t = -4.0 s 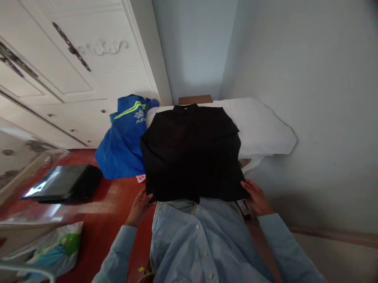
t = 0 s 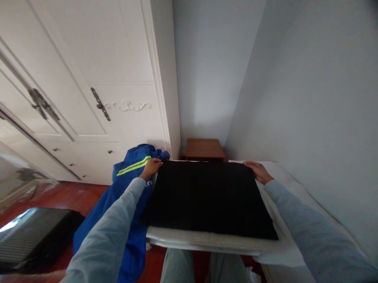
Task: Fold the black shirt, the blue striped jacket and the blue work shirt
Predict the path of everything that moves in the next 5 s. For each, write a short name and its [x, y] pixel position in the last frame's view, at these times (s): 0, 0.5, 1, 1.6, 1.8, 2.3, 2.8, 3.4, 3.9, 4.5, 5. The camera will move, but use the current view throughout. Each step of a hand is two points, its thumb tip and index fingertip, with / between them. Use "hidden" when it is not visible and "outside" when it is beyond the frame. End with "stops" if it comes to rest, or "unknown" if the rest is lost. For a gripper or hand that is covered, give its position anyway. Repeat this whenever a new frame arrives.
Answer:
left hand: [164, 163]/[161, 162] [182, 182]/[181, 172] [190, 190]/[190, 179] [189, 187]/[189, 178] [183, 187]/[184, 179] [174, 201]/[175, 188] [198, 219]/[199, 199] [175, 215]/[172, 199] [153, 210]/[149, 207] [145, 205]/[145, 208] [146, 207]/[145, 210]
right hand: [242, 165]/[242, 165] [231, 170]/[229, 165] [199, 162]/[199, 159] [209, 161]/[207, 159] [213, 177]/[211, 170] [236, 191]/[236, 182] [202, 217]/[201, 199] [256, 224]/[257, 206] [262, 215]/[264, 215] [264, 212]/[265, 215] [265, 213]/[266, 213]

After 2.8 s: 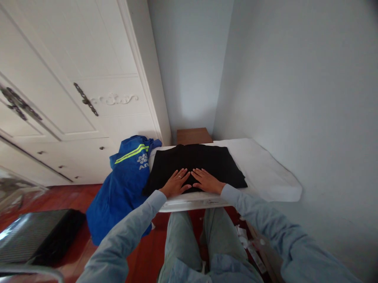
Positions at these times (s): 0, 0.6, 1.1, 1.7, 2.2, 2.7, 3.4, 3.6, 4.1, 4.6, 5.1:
left hand: [190, 186]/[190, 172] [172, 186]/[167, 176] [152, 184]/[149, 184] [145, 182]/[145, 185] [146, 183]/[146, 186] [148, 183]/[146, 186] [181, 173]/[177, 165] [194, 174]/[189, 164] stops
right hand: [194, 185]/[191, 173] [233, 182]/[235, 171] [238, 176]/[240, 176] [239, 173]/[241, 176] [240, 174]/[241, 175] [241, 173]/[241, 175] [230, 163]/[230, 160] [199, 159]/[197, 155] [160, 160]/[159, 155] [159, 157]/[159, 151] [188, 156]/[187, 150]

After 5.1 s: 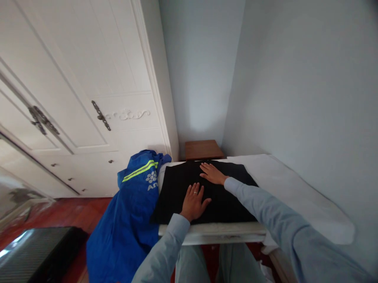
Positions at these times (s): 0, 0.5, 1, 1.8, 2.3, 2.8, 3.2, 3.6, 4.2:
right hand: [200, 175]/[199, 167] [207, 171]/[208, 164] [199, 171]/[199, 165] [216, 205]/[211, 190] [233, 215]/[228, 197] [237, 217]/[235, 216] [267, 216]/[263, 216] [269, 210]/[264, 198] [269, 200]/[265, 197]

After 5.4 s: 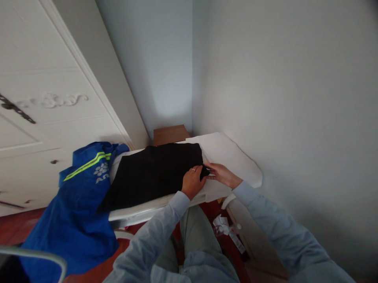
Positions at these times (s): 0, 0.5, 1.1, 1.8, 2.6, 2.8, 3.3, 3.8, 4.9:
black shirt: [157, 173] [157, 173] [158, 173] [161, 173] [169, 173] [168, 172] [169, 172] [168, 173] [237, 144]
left hand: [204, 176]/[203, 167] [208, 178]/[206, 169] [209, 180]/[208, 170] [205, 171]/[207, 169] [111, 207]/[112, 206] [114, 192]/[112, 196] [126, 180]/[125, 180] [130, 177]/[125, 175] [190, 118]/[189, 115]
right hand: [206, 164]/[204, 166] [208, 169]/[206, 171] [208, 170]/[207, 169] [203, 155]/[202, 159] [188, 146]/[189, 148] [186, 150]/[188, 150] [180, 145]/[183, 149] [181, 149]/[182, 149] [262, 124]/[263, 122]

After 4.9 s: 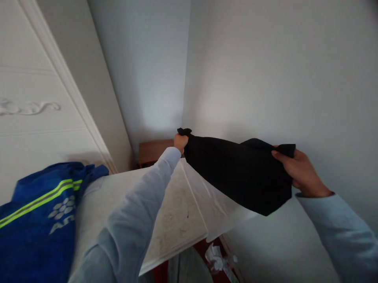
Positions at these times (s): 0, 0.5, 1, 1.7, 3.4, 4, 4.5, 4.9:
black shirt: [242, 171] [220, 187] [222, 187] [223, 189] [223, 199] [218, 200] [221, 201] [222, 199]
right hand: [268, 154]/[267, 151] [245, 191]/[242, 191] [253, 204]/[248, 202] [255, 204]/[248, 196] [259, 211]/[259, 210] [211, 158]/[211, 154] [203, 155]/[205, 154] [206, 156]/[206, 155]

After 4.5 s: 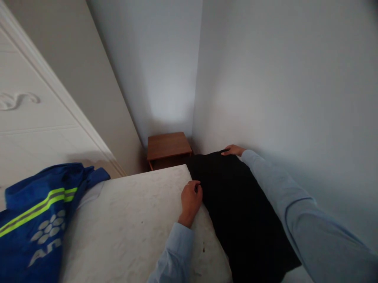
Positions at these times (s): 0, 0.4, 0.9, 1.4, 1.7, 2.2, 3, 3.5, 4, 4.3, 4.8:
left hand: [198, 186]/[199, 183] [196, 185]/[199, 182] [196, 185]/[198, 183] [195, 184]/[197, 182] [196, 184]/[198, 181] [195, 183]/[196, 182] [206, 190]/[206, 184] [208, 193]/[206, 184] [213, 194]/[206, 181] [220, 209]/[215, 188] [221, 205]/[213, 185]
right hand: [220, 155]/[222, 153] [224, 157]/[224, 155] [224, 156]/[223, 154] [223, 160]/[221, 158] [225, 169]/[220, 169] [220, 159]/[220, 159] [225, 153]/[228, 154] [230, 148]/[231, 148] [220, 153]/[218, 149] [226, 153]/[226, 150] [232, 174]/[231, 165]

